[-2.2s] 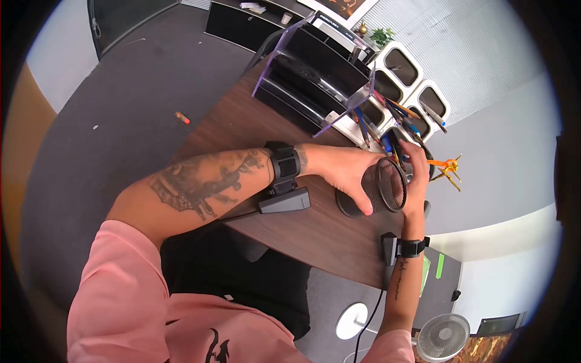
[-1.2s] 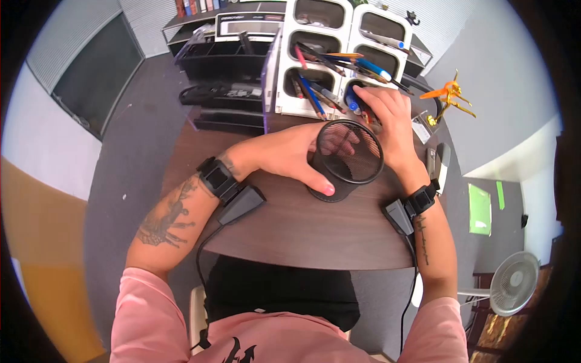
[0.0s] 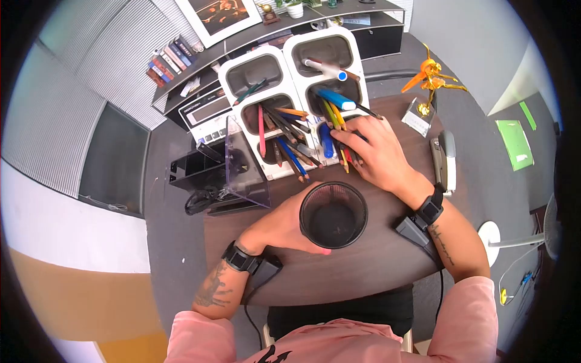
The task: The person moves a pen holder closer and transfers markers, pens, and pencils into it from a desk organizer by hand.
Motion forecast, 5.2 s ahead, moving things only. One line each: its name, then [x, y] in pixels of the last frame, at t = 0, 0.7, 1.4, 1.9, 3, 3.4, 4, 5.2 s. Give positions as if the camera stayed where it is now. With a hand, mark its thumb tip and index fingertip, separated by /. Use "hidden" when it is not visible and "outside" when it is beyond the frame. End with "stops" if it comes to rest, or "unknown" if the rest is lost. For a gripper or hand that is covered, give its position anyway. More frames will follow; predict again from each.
black mesh pen holder: [333, 216] [340, 204] [338, 198] [335, 204] stops
red-capped marker: [348, 152] [351, 132] [390, 145] [333, 181] [348, 203] stops
left hand: [327, 254]/[335, 189] [344, 245]/[340, 181] [342, 241]/[336, 176] [337, 246]/[331, 189] unknown
right hand: [353, 155]/[336, 133] [342, 145]/[349, 130] [415, 152]/[405, 141] [320, 186]/[332, 178] [355, 127]/[365, 123] [368, 118]/[371, 103] [360, 126]/[362, 95] [356, 132]/[358, 97]

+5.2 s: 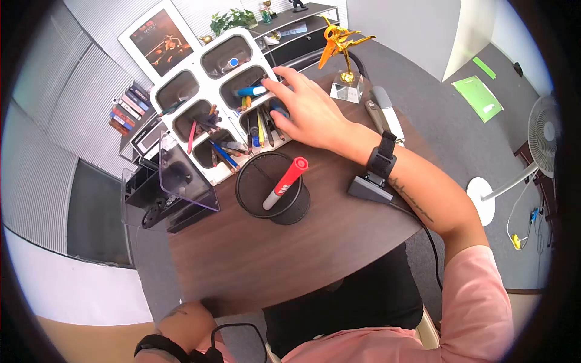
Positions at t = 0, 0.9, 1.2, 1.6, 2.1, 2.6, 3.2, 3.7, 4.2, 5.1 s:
black mesh pen holder: [273, 188] [281, 185] [272, 179] [266, 176] [278, 177] [281, 182] [286, 194] stops
red-capped marker: [286, 183] [270, 169] [268, 158] [270, 159] [277, 168] [275, 173] [278, 185] [281, 186] [276, 187] [267, 186]
black pencil: [269, 83] [269, 83] [269, 83] [269, 83] [269, 83] [269, 83] [269, 83] [267, 90] [264, 97] [339, 56]
right hand: [276, 114]/[267, 81] [274, 118]/[268, 88] [267, 120]/[265, 89] [267, 118]/[265, 88] [270, 116]/[266, 89] [277, 113]/[274, 85] [271, 124]/[267, 90] [265, 137]/[257, 117] [265, 140]/[251, 119] outside

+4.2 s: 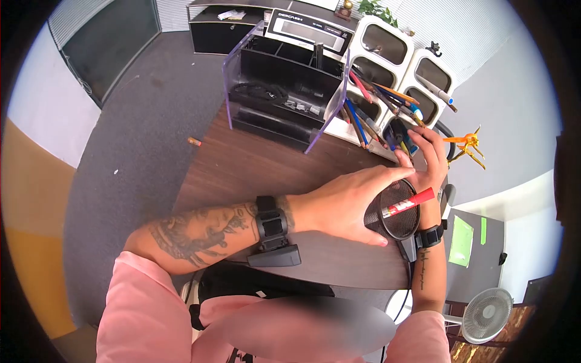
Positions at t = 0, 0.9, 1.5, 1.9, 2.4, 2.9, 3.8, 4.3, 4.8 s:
red-capped marker: [408, 203] [408, 198] [412, 193] [411, 198] [411, 198] [411, 198] [411, 198] [411, 198] [379, 207]
black pencil: [427, 130] [493, 183] [439, 191] [401, 182] [401, 182] [401, 182] [401, 182] [401, 182] [376, 169]
bunch of blue highlighter and pencils: [414, 113] [414, 113] [414, 113] [414, 113] [409, 106] [411, 109] [470, 143] [437, 193] [385, 191]
left hand: [380, 239]/[409, 169] [381, 239]/[407, 176] [381, 233]/[408, 169] [380, 234]/[406, 170] [381, 240]/[410, 173] [380, 240]/[407, 174] [380, 240]/[406, 172] [381, 236]/[409, 174] [377, 231]/[394, 174]
right hand: [396, 150]/[410, 132] [534, 202]/[530, 193] [491, 185]/[485, 180] [482, 148]/[446, 136] [411, 127]/[419, 105] [409, 117]/[415, 105] [534, 169]/[528, 144] [460, 210]/[461, 186] [399, 200]/[403, 185]

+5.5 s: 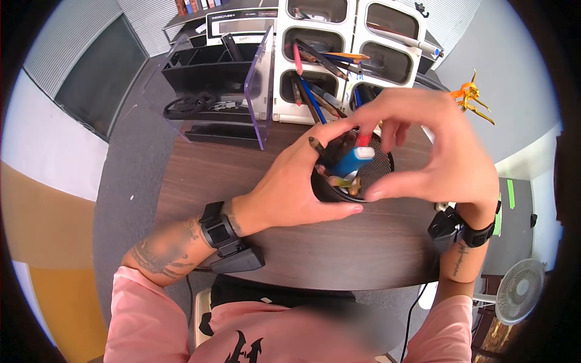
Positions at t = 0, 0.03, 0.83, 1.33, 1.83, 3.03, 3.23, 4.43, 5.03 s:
black mesh pen holder: [354, 167] [353, 166] [353, 173] [353, 172] hidden [369, 173] [367, 174] [359, 180] [358, 171]
black pencil: [322, 152] [322, 151] [330, 168] stops
white blue-tipped marker with pencil: [407, 41] [407, 41] [403, 32] [396, 36] [390, 36] [391, 26] [408, 29] [352, 139] [340, 145]
right hand: [375, 185]/[363, 126] [379, 184]/[368, 118] [408, 63]/[418, 56] [405, 60]/[414, 47] [400, 42]/[402, 31] [396, 37]/[402, 33] [434, 26]/[437, 26] [359, 157]/[358, 139] [396, 99]/[403, 84]

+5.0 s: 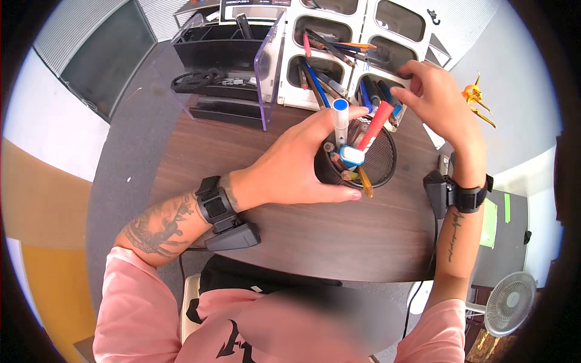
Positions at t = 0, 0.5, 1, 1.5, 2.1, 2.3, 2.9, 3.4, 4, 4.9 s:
red-capped marker: [370, 134] [370, 134] [370, 134] [370, 134] [370, 134] [370, 134] [370, 134] [370, 134] [370, 134] [365, 118]
black pencil: [331, 152] [331, 152] [331, 152] [331, 152] [331, 152] [331, 152] [331, 152] [331, 152] [331, 152] [323, 137]
bunch of blue highlighter and pencils: [350, 163] [350, 163] [350, 163] [350, 163] [350, 163] [350, 163] [350, 163] [350, 163] [350, 163] [345, 150]
white blue-tipped marker with pencil: [340, 124] [340, 124] [340, 124] [340, 124] [340, 124] [340, 124] [340, 124] [340, 124] [340, 124] [332, 110]
bunch of yellow and dark pencils: [390, 116] [390, 116] [390, 116] [390, 116] [390, 109] [390, 107] [389, 99] [381, 95] [399, 87] [446, 142]
left hand: [351, 197]/[360, 112] [352, 195]/[368, 110] [348, 197]/[362, 111] [349, 198]/[361, 114] [349, 199]/[366, 113] [348, 199]/[367, 114] [350, 197]/[367, 113] [350, 197]/[365, 114] [349, 198]/[368, 114] [351, 186]/[355, 100]
right hand: [399, 92]/[406, 78] [403, 57]/[412, 44] [406, 64]/[414, 63] [387, 81]/[398, 81] [369, 100]/[380, 88] [379, 108]/[380, 89] [392, 102]/[388, 88] [385, 112]/[395, 96] [405, 90]/[408, 83] [491, 148]/[485, 136]

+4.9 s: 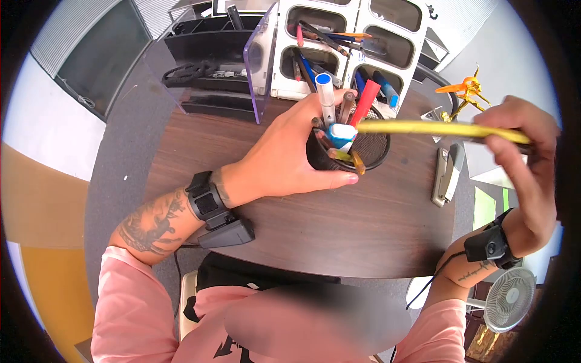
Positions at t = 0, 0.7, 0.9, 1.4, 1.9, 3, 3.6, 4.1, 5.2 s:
black mesh pen holder: [350, 141] [352, 148] [353, 145] [354, 147] stops
red-capped marker: [361, 109] [364, 110] [363, 115] [363, 118] [366, 125] stops
black pencil: [319, 128] [324, 138] [325, 144] hidden hidden hidden hidden hidden hidden
bunch of blue highlighter and pencils: [341, 142] [346, 147] [347, 151] [349, 155] [349, 161] stops
white blue-tipped marker with pencil: [327, 100] [328, 119] [329, 125] [328, 132] stops
bunch of yellow and dark pencils: [445, 131] [385, 130] [401, 128] [385, 140] [393, 155] stops
bunch of blue, black and gray pens: [361, 83] [361, 83] [361, 83] [361, 83] [361, 83] [362, 94] [373, 85] [378, 83] [429, 69]
left hand: [348, 177]/[350, 90] [348, 185]/[355, 100] [349, 190]/[356, 120] [344, 188]/[356, 113] [346, 190]/[358, 140] [346, 195]/[359, 140] [346, 195]/[363, 135] [347, 196]/[365, 138] [346, 196]/[360, 147]
right hand: [491, 136]/[485, 125] [375, 129]/[385, 119] [385, 135]/[405, 128] [392, 151]/[384, 96] [386, 81]/[393, 75] [372, 105]/[358, 88] [378, 94]/[366, 75] [378, 92]/[368, 75] [464, 86]/[455, 61]

